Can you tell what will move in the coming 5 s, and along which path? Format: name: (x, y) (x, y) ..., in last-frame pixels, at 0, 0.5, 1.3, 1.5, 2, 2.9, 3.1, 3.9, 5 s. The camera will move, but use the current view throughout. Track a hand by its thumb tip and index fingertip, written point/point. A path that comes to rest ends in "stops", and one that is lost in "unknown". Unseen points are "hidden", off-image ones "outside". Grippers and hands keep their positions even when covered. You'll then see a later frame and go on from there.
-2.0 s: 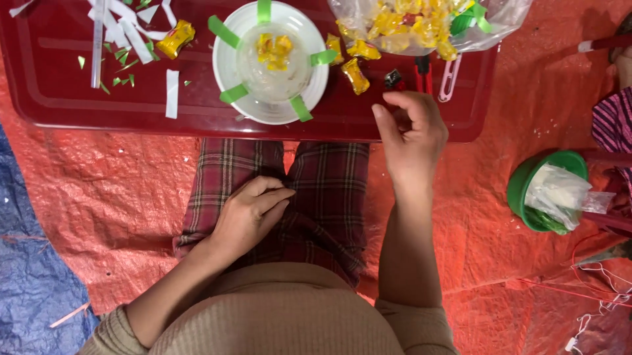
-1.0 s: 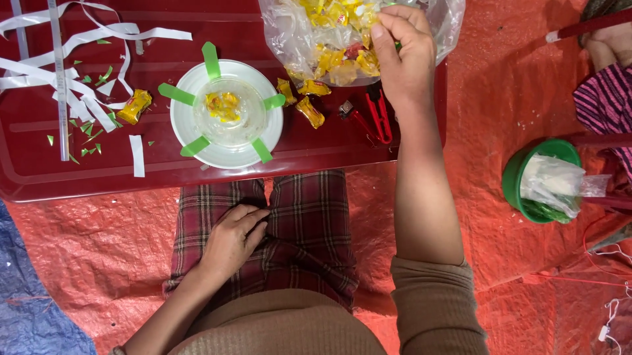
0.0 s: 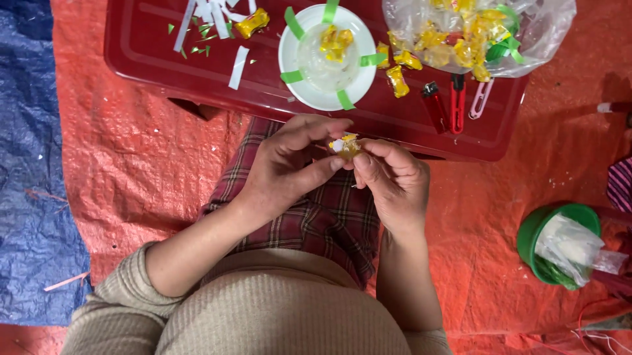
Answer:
yellow wrapped candy: (345, 146) (335, 134) (329, 122) (334, 124) (320, 123) (323, 137) (327, 142) (322, 151) (315, 145)
left hand: (346, 166)/(346, 128) (323, 139)/(324, 125) (318, 129)/(323, 112) (321, 132)/(328, 116) (317, 137)/(316, 117) (317, 156)/(316, 122) (320, 144)/(323, 128) (317, 144)/(321, 136) (310, 152)/(313, 144)
right hand: (358, 159)/(357, 144) (348, 142)/(345, 136) (340, 142)/(351, 109) (335, 137)/(340, 124) (376, 133)/(354, 157) (330, 142)/(340, 121) (328, 144)/(336, 132) (333, 145)/(332, 138) (319, 141)/(315, 143)

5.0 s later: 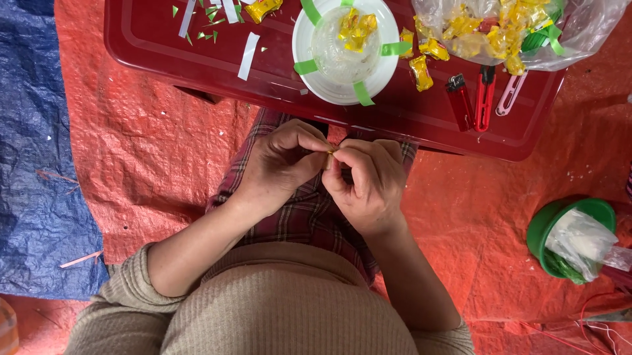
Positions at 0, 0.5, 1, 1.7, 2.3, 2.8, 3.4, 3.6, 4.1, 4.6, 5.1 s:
yellow wrapped candy: (332, 151) (327, 159) (329, 157) (331, 155) (338, 145) (339, 144) (339, 141) (367, 120) (406, 20) (397, 8) (484, 14)
left hand: (326, 156)/(330, 149) (319, 160)/(326, 147) (323, 161)/(331, 146) (329, 167)/(329, 135) (334, 156)/(331, 115) (331, 151)/(325, 107) (333, 151)/(328, 111) (327, 145)/(323, 106) (309, 65)/(304, 26) (342, 41)/outside (326, 23)/outside
right hand: (337, 149)/(333, 151) (332, 148)/(329, 134) (329, 145)/(329, 138) (336, 150)/(335, 148) (340, 143)/(335, 134) (345, 152)/(351, 123) (338, 147)/(346, 136) (373, 129)/(383, 116) (416, 21)/(421, 22) (401, 18)/outside (502, 24)/(512, 16)

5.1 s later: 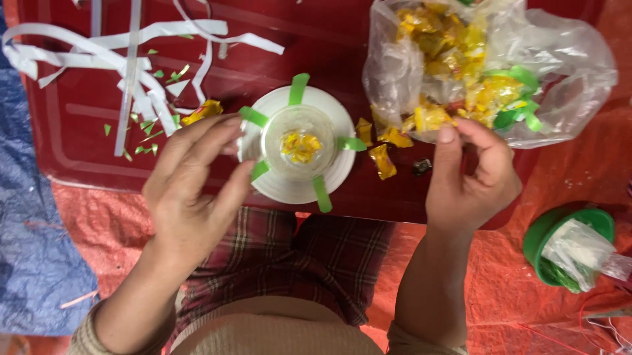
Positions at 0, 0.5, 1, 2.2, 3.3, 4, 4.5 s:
yellow wrapped candy: (432, 118) (505, 92) hidden hidden hidden hidden hidden
left hand: (254, 160)/(235, 121) (234, 166)/(218, 132) (226, 168)/(207, 131) (198, 176)/(177, 144) (201, 170)/(186, 136) (193, 172)/(179, 142) (245, 197)/(234, 168)
right hand: (451, 131)/(460, 125) (523, 100)/(532, 87) (489, 94)/(500, 74) outside outside outside (587, 12)/outside

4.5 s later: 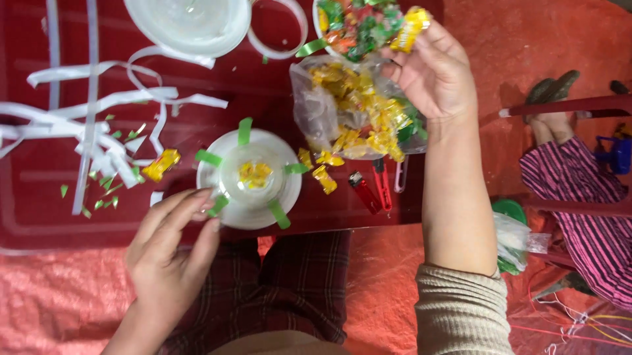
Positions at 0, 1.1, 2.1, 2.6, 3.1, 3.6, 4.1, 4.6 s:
yellow wrapped candy: (410, 29) (385, 186) hidden hidden hidden hidden hidden hidden
green wrapped candy: (385, 29) (261, 268) (204, 228) (204, 219) (218, 196) (216, 205) (253, 241) (256, 249)
left hand: (218, 219)/(204, 192) (268, 272)/(270, 261) (209, 245)/(202, 224) (208, 241)/(202, 211) (220, 214)/(216, 190) (224, 223)/(214, 196) (255, 259)/(243, 233) (249, 260)/(247, 244)
right hand: (418, 44)/(407, 18) (390, 196)/(387, 176) (363, 82)/(367, 73) unknown

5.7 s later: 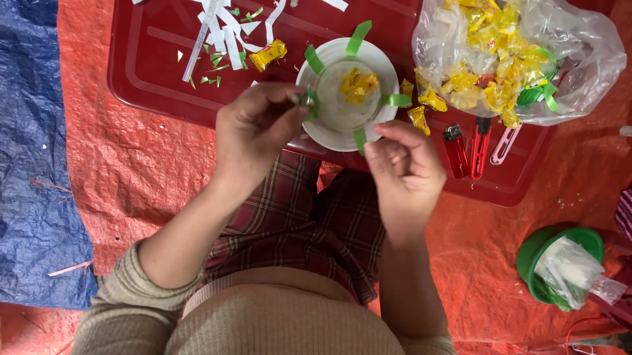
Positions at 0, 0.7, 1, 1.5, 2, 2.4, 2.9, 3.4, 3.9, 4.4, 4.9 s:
green wrapped candy: (307, 100) (340, 34) (362, 44) (366, 59) (366, 68) (366, 73) (366, 66) (365, 72) stops
left hand: (310, 113)/(306, 93) (323, 42)/(339, 20) (343, 44)/(361, 27) (350, 51)/(364, 41) (350, 65)/(360, 54) (352, 72)/(361, 60) (337, 66)/(369, 47) (342, 81)/(370, 59) (345, 87)/(368, 62) (344, 89)/(372, 45) (345, 87)/(376, 43)
right hand: (370, 142)/(381, 128) (367, 111)/(382, 90) (363, 112)/(377, 91) (363, 109)/(378, 88) (360, 110)/(376, 90) (359, 110)/(375, 92) (365, 105)/(378, 89) (359, 105)/(381, 83) stops

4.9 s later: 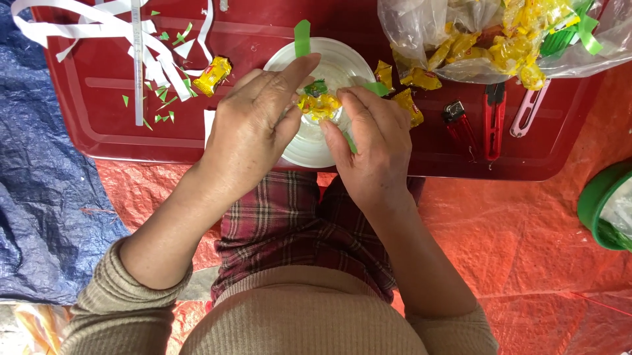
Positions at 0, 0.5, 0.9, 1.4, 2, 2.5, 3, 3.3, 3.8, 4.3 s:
left hand: (294, 108)/(310, 57) (295, 117)/(310, 52) (294, 118)/(312, 60) (291, 118)/(309, 64) (296, 119)/(306, 77) (297, 118)/(305, 89) (299, 115)/(298, 101) (308, 111)/(303, 106) (301, 112)/(296, 98) (299, 114)/(295, 106)
right hand: (324, 123)/(341, 94) (326, 125)/(343, 90) (324, 125)/(346, 90) (324, 126)/(348, 90) (320, 123)/(326, 98) (319, 121)/(326, 114) stops

